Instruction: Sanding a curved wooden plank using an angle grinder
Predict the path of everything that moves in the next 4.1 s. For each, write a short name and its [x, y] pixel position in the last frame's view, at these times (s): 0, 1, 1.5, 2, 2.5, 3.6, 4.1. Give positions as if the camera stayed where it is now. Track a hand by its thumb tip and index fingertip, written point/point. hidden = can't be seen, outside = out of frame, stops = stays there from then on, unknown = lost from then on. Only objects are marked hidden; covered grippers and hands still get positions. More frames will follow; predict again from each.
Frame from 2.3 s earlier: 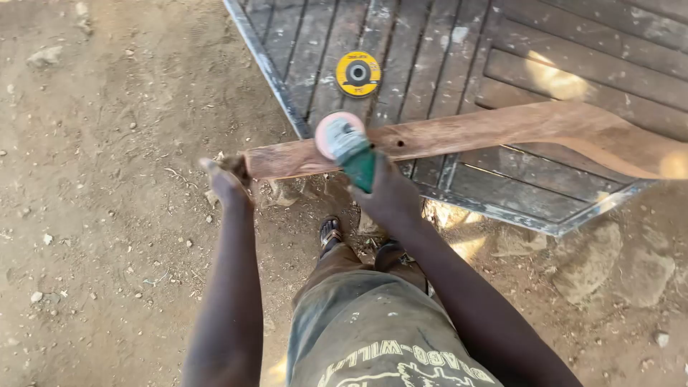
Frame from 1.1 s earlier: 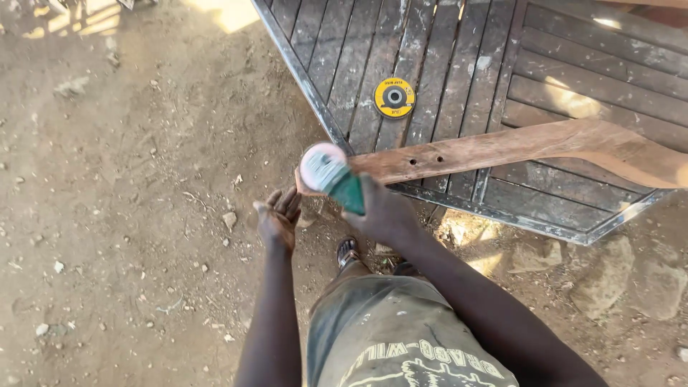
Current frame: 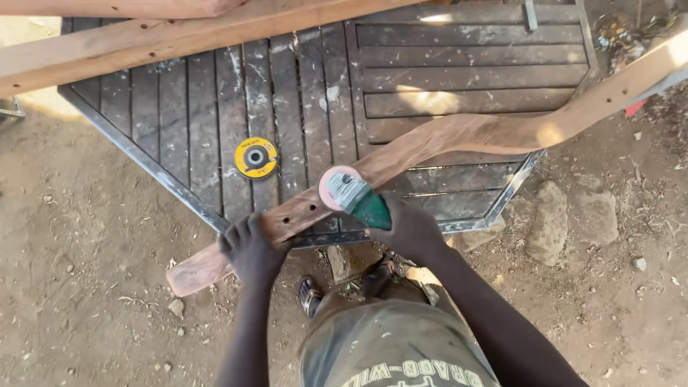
green angle grinder: [365, 205] [505, 153] [598, 167] [509, 166] [595, 135] [554, 132] [500, 126]
left hand: [291, 244]/[258, 216] [369, 142]/[357, 157] [372, 140]/[362, 155] [365, 143]/[356, 156] [368, 142]/[357, 155] [368, 144]/[358, 157] [365, 140]/[355, 148]
right hand: [364, 230]/[382, 193] [494, 169]/[516, 151] [577, 170]/[604, 166] [509, 181]/[523, 160] [578, 140]/[601, 139] [539, 138]/[562, 135] [495, 144]/[510, 125]

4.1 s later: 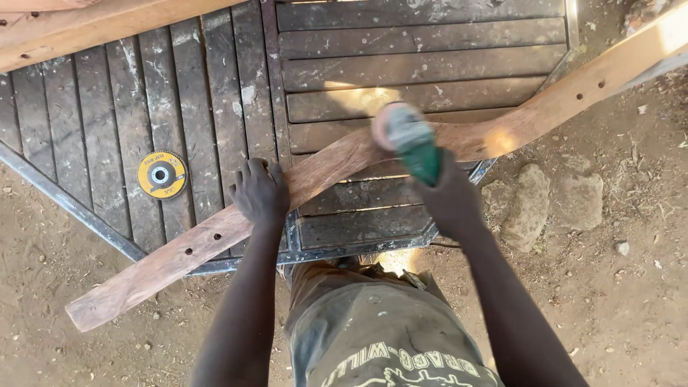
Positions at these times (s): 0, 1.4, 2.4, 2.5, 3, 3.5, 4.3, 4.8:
curved wooden plank: [382, 141] [269, 183] [263, 176] [263, 177] [268, 180] [265, 178] [254, 176] [259, 177]
green angle grinder: [418, 155] [461, 215] [390, 226] [375, 232] [446, 227] [400, 227] [430, 239] [369, 228]
left hand: [276, 162]/[266, 170] [197, 223]/[164, 186] [275, 160]/[258, 162] [276, 158]/[262, 162] [270, 158]/[262, 166] [229, 175]/[215, 168] [225, 174]/[214, 165] [220, 172]/[211, 168]
right hand: [407, 179]/[434, 152] [435, 219]/[471, 219] [379, 252]/[413, 223] [371, 261]/[396, 224] [418, 246]/[456, 229] [377, 248]/[419, 230] [408, 243]/[444, 243] [361, 258]/[389, 220]

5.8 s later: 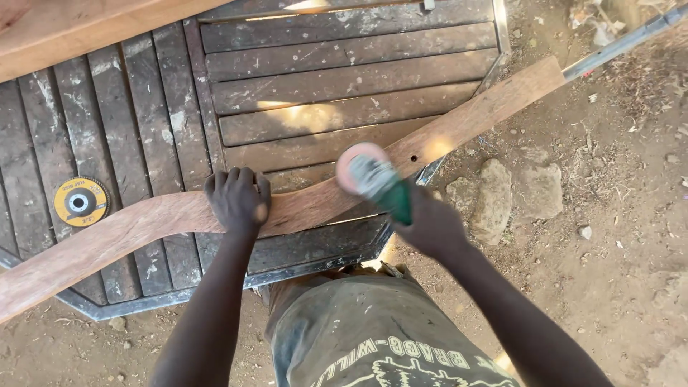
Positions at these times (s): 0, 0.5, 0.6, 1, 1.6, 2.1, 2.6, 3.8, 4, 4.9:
green angle grinder: [389, 193] [508, 137] [536, 136] [415, 199] [504, 170] [431, 209] [438, 201] [398, 182] [480, 150] [512, 221]
right hand: [388, 224]/[405, 186] [487, 158]/[520, 141] [513, 151]/[543, 141] [411, 231]/[429, 190] [482, 188]/[514, 170] [423, 241]/[442, 206] [424, 223]/[447, 196] [396, 211]/[416, 176] [461, 169]/[488, 158] [493, 225]/[514, 221]

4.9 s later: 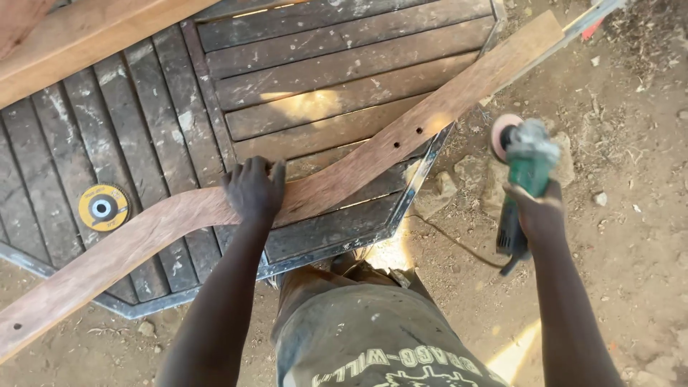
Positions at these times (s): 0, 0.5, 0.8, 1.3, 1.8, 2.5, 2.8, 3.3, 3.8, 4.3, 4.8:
curved wooden plank: [196, 209] [192, 206] [147, 230] [87, 232] [108, 232] [136, 232] [134, 234] [143, 234] [148, 239] [156, 240] [146, 241]
green angle grinder: [527, 181] [427, 238] [370, 251] [319, 274] [468, 235] [437, 221] [541, 211] [448, 236] [562, 234] [439, 255] [554, 239]
left hand: [282, 160]/[270, 169] [313, 217]/[302, 177] [266, 253]/[258, 215] [210, 275]/[209, 234] [323, 218]/[309, 215] [338, 215]/[325, 212] [337, 215]/[326, 212] [334, 215]/[323, 214] [340, 218]/[321, 216] stops
right hand: [508, 186]/[529, 181] [405, 241]/[428, 242] [346, 277]/[388, 251] [304, 304]/[339, 271] [449, 259]/[478, 242] [439, 250]/[455, 217] [516, 228]/[549, 218] [442, 266]/[466, 234] [542, 240]/[569, 235] [441, 285]/[459, 251] [536, 248]/[561, 243]

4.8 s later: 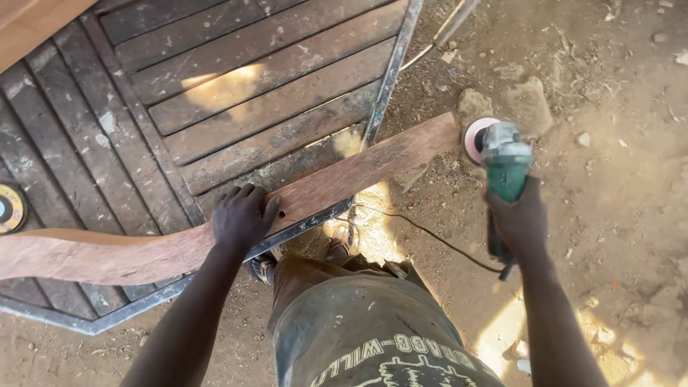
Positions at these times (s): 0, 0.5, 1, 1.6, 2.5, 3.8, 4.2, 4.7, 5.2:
curved wooden plank: [56, 254] [50, 256] [48, 259] [55, 259] [41, 260] [20, 263] [109, 231] [204, 181] [183, 181]
green angle grinder: [504, 183] [398, 210] [482, 190] [440, 189] [424, 166] [482, 229] [476, 252] [487, 239] [465, 229]
left hand: [281, 198]/[263, 200] [275, 194]/[262, 202] [271, 190]/[262, 202] [241, 207]/[232, 214] [222, 216]/[215, 224] [167, 279]/[151, 242] [243, 249]/[228, 200] [284, 150]/[281, 127] [267, 172]/[246, 134]
right hand: [486, 195]/[514, 185] [396, 240]/[410, 205] [461, 209]/[491, 196] [429, 216]/[454, 190] [408, 196]/[436, 180] [464, 228]/[471, 232] [475, 249]/[466, 250] [476, 241]/[485, 242] [459, 230]/[461, 229]

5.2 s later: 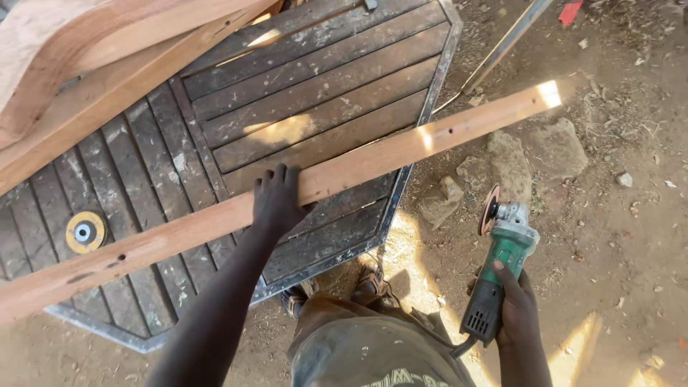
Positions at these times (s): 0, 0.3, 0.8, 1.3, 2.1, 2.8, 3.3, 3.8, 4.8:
curved wooden plank: [242, 212] [273, 221] [278, 216] [278, 208] [191, 257] [177, 266] [171, 276] [129, 292] [98, 303]
green angle grinder: [502, 264] [509, 259] [495, 264] [479, 282] [376, 325] [248, 356] [223, 344] [161, 386] [113, 354]
left hand: [312, 206]/[297, 172] [376, 206]/[358, 168] [362, 218]/[343, 182] [320, 223]/[303, 188] [215, 272]/[190, 243] [8, 322]/outside outside outside outside
right hand: [497, 265]/[498, 265] [504, 265]/[500, 257] [499, 276]/[479, 264] [477, 297]/[464, 280] [372, 337]/[366, 318] [248, 372]/[243, 338] [218, 367]/[222, 338] outside [98, 369]/[122, 349]

